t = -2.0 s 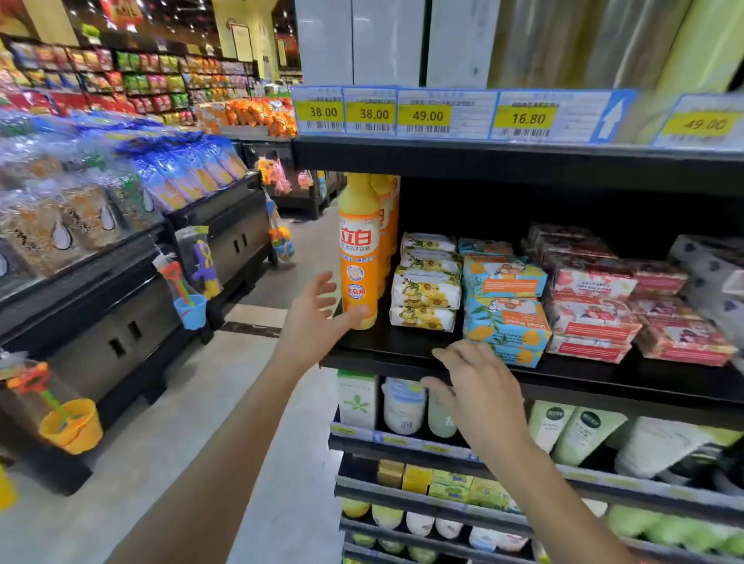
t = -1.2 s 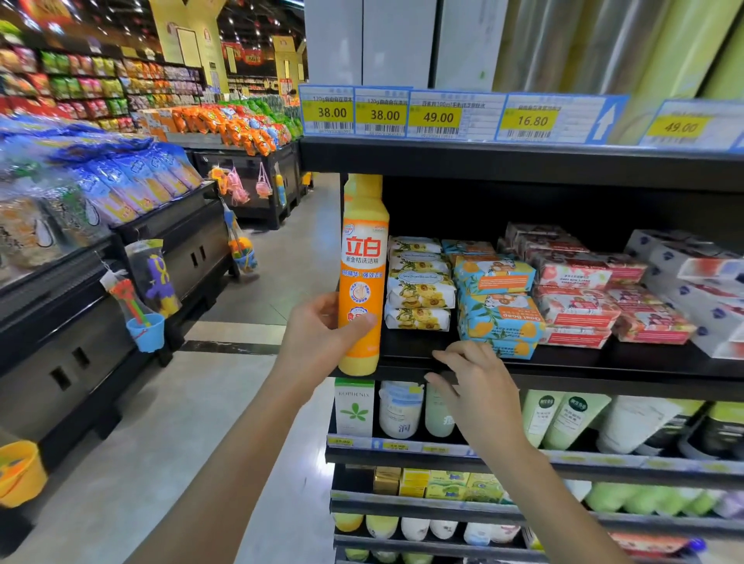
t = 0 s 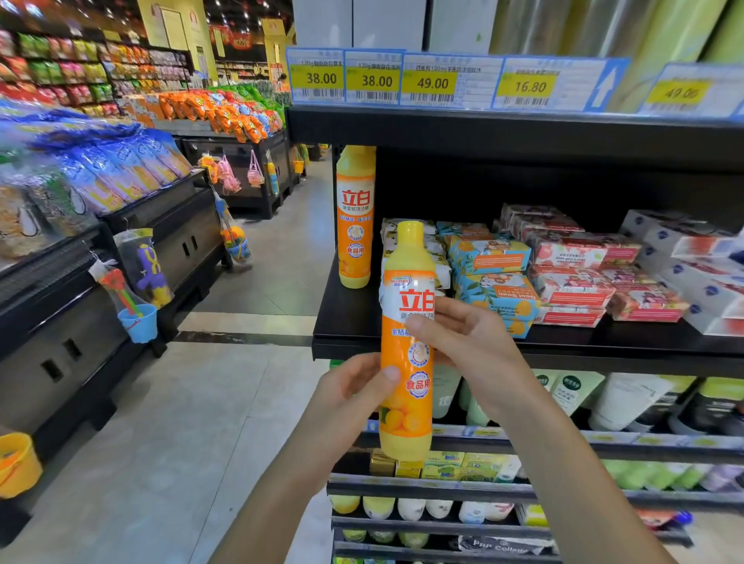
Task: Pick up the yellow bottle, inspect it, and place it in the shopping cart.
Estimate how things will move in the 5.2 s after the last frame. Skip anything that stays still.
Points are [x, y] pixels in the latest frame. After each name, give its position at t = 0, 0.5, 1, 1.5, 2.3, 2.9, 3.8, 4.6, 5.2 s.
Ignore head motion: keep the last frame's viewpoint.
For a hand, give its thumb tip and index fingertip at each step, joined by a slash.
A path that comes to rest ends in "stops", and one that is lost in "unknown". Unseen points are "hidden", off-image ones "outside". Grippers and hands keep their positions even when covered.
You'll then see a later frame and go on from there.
yellow dish soap bottle with orange label: [408, 341] [408, 334] [408, 337] [408, 340] [408, 338] [414, 337] [415, 336] [427, 287] [448, 251]
left hand: [395, 368]/[399, 353] [389, 382]/[402, 364] [416, 387]/[390, 362] [393, 370]/[392, 359] [424, 387]/[394, 360] [394, 369]/[406, 363] [433, 388]/[394, 356] [429, 328]/[422, 297] [447, 295]/[438, 257]
right hand: [411, 321]/[407, 302] [420, 310]/[403, 299] [401, 316]/[413, 296] [414, 323]/[406, 305] [391, 320]/[403, 300] [410, 318]/[409, 300] [410, 319]/[416, 303] [467, 347]/[471, 322] [472, 366]/[484, 345]

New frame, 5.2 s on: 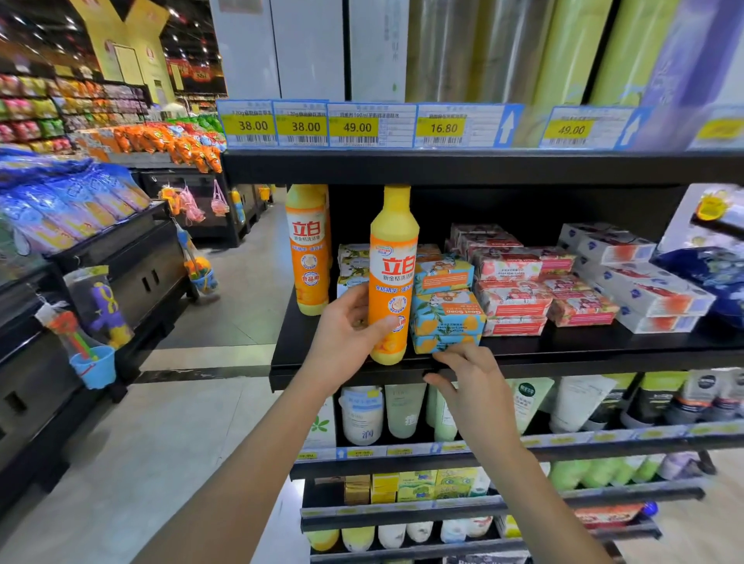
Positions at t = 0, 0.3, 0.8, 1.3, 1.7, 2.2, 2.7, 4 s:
yellow dish soap bottle with orange label: [308, 247] [308, 247] [308, 247] [308, 247] [305, 251] [288, 305] [321, 366] [314, 354]
left hand: [395, 317]/[384, 282] [396, 326]/[374, 288] [395, 328]/[372, 300] [316, 265]/[290, 247] [315, 269]/[298, 254] [301, 322]/[291, 312] [331, 385]/[322, 369] [301, 342]/[301, 322]
right hand: [429, 383]/[439, 361] [429, 382]/[439, 360] [428, 380]/[438, 359] [428, 379]/[438, 359] [428, 379]/[438, 360] [425, 378]/[432, 356] [327, 432]/[346, 386] [316, 419]/[338, 376]

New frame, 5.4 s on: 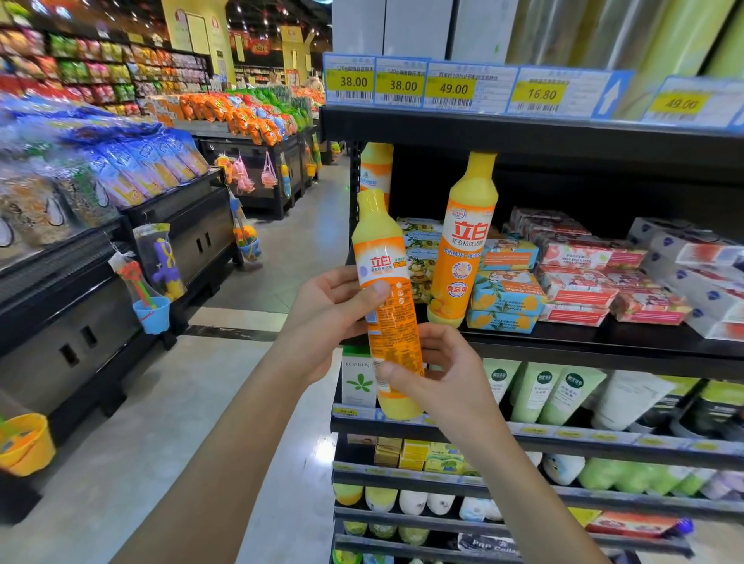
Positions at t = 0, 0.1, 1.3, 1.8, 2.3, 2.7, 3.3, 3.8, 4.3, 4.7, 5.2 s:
yellow dish soap bottle with orange label: [388, 306] [391, 307] [382, 309] [398, 302] [408, 303] [406, 259] [428, 235] [427, 234] stops
yellow dish soap bottle with orange label: [375, 179] [375, 179] [375, 179] [375, 179] [375, 179] [375, 179] [375, 179] [375, 179] [375, 179] [375, 179] [390, 195]
left hand: [386, 291]/[380, 274] [392, 290]/[381, 273] [390, 291]/[379, 277] [389, 286]/[385, 272] [405, 320]/[395, 295] [400, 285]/[394, 262] [417, 267]/[413, 231] [412, 310]/[390, 270] [403, 290]/[384, 262] [387, 223]/[364, 205] [383, 216]/[364, 206]
right hand: [378, 363]/[404, 333] [371, 361]/[408, 331] [380, 363]/[401, 330] [396, 350]/[403, 325] [404, 349]/[403, 323] [459, 340]/[462, 319] [461, 355]/[477, 337] stops

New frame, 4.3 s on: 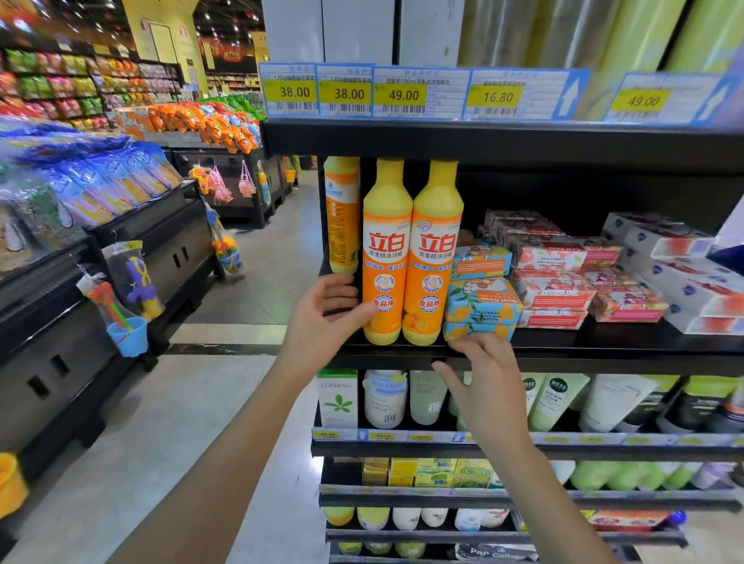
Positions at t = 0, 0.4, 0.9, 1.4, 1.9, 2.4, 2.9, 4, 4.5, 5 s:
yellow dish soap bottle with orange label: [343, 214] [343, 214] [344, 213] [329, 222] [318, 227] [345, 223] [307, 266] [367, 397] [376, 388] [380, 381]
left hand: [372, 306]/[352, 278] [354, 236]/[329, 217] [351, 227]/[332, 216] [339, 237]/[324, 225] [332, 245]/[315, 226] [354, 236]/[341, 222] [322, 274]/[310, 271] [385, 415]/[377, 378] [369, 403]/[388, 414] [386, 419]/[385, 391]
right hand: [439, 366]/[454, 348] [439, 367]/[453, 348] [438, 370]/[452, 351] [438, 368]/[452, 350] [439, 367]/[452, 349] [439, 367]/[452, 349] [440, 367]/[454, 349] [370, 361]/[385, 330] [403, 346]/[387, 329] [406, 345]/[406, 322]

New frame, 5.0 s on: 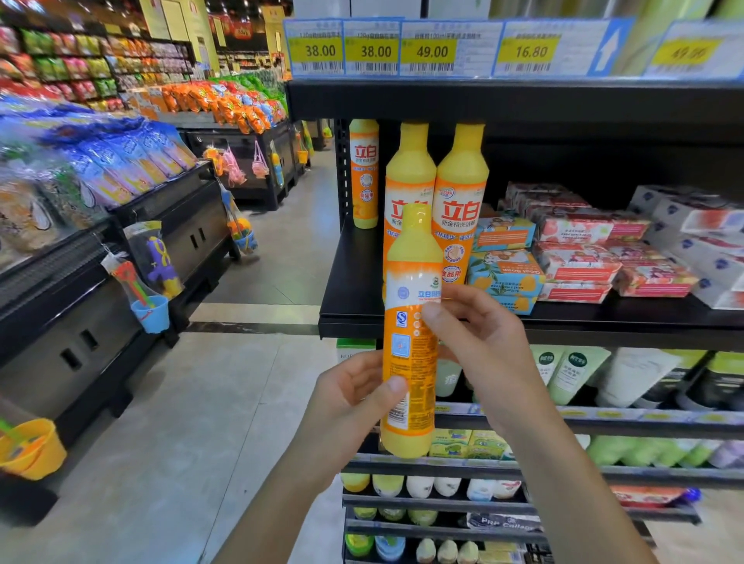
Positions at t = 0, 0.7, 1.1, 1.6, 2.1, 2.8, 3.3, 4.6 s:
yellow dish soap bottle with orange label: [412, 331] [425, 345] [422, 339] [425, 335] [430, 341] [696, 428] outside outside
left hand: [409, 382]/[406, 358] [401, 373]/[405, 355] [398, 381]/[413, 367] [426, 394]/[400, 359] [427, 389]/[419, 361] [608, 409]/[610, 392] outside outside
right hand: [430, 309]/[428, 289] [435, 320]/[422, 302] [438, 313]/[423, 292] [429, 324]/[419, 300] [437, 334]/[430, 307] [707, 405]/[691, 396] outside outside

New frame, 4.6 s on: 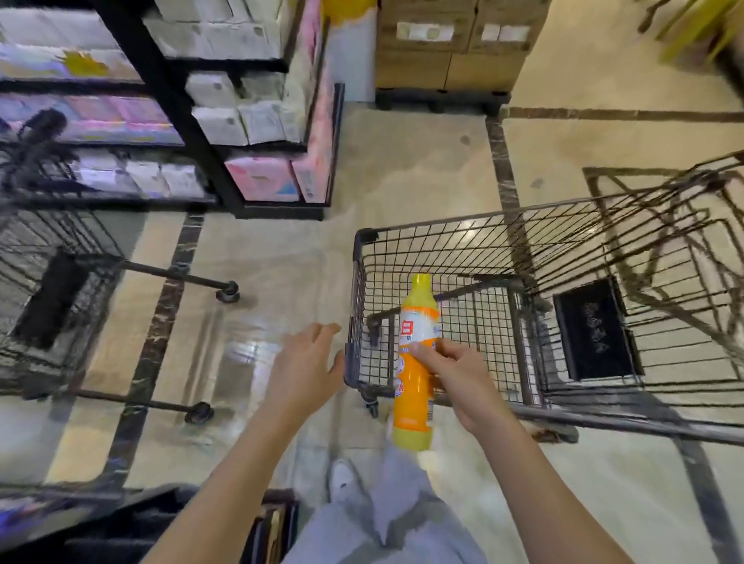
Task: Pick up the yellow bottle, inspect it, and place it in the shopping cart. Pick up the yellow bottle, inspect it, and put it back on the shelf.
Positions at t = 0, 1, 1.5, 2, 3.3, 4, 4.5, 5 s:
yellow dish soap bottle with orange label: [416, 363] [381, 321] [378, 320] [388, 315] hidden hidden hidden hidden
left hand: [341, 352]/[336, 329] [359, 308]/[356, 303] [360, 304]/[355, 299] [345, 319]/[339, 309] unknown
right hand: [410, 347]/[412, 344] [377, 321]/[381, 319] [380, 316]/[386, 316] [404, 296]/[399, 293] unknown

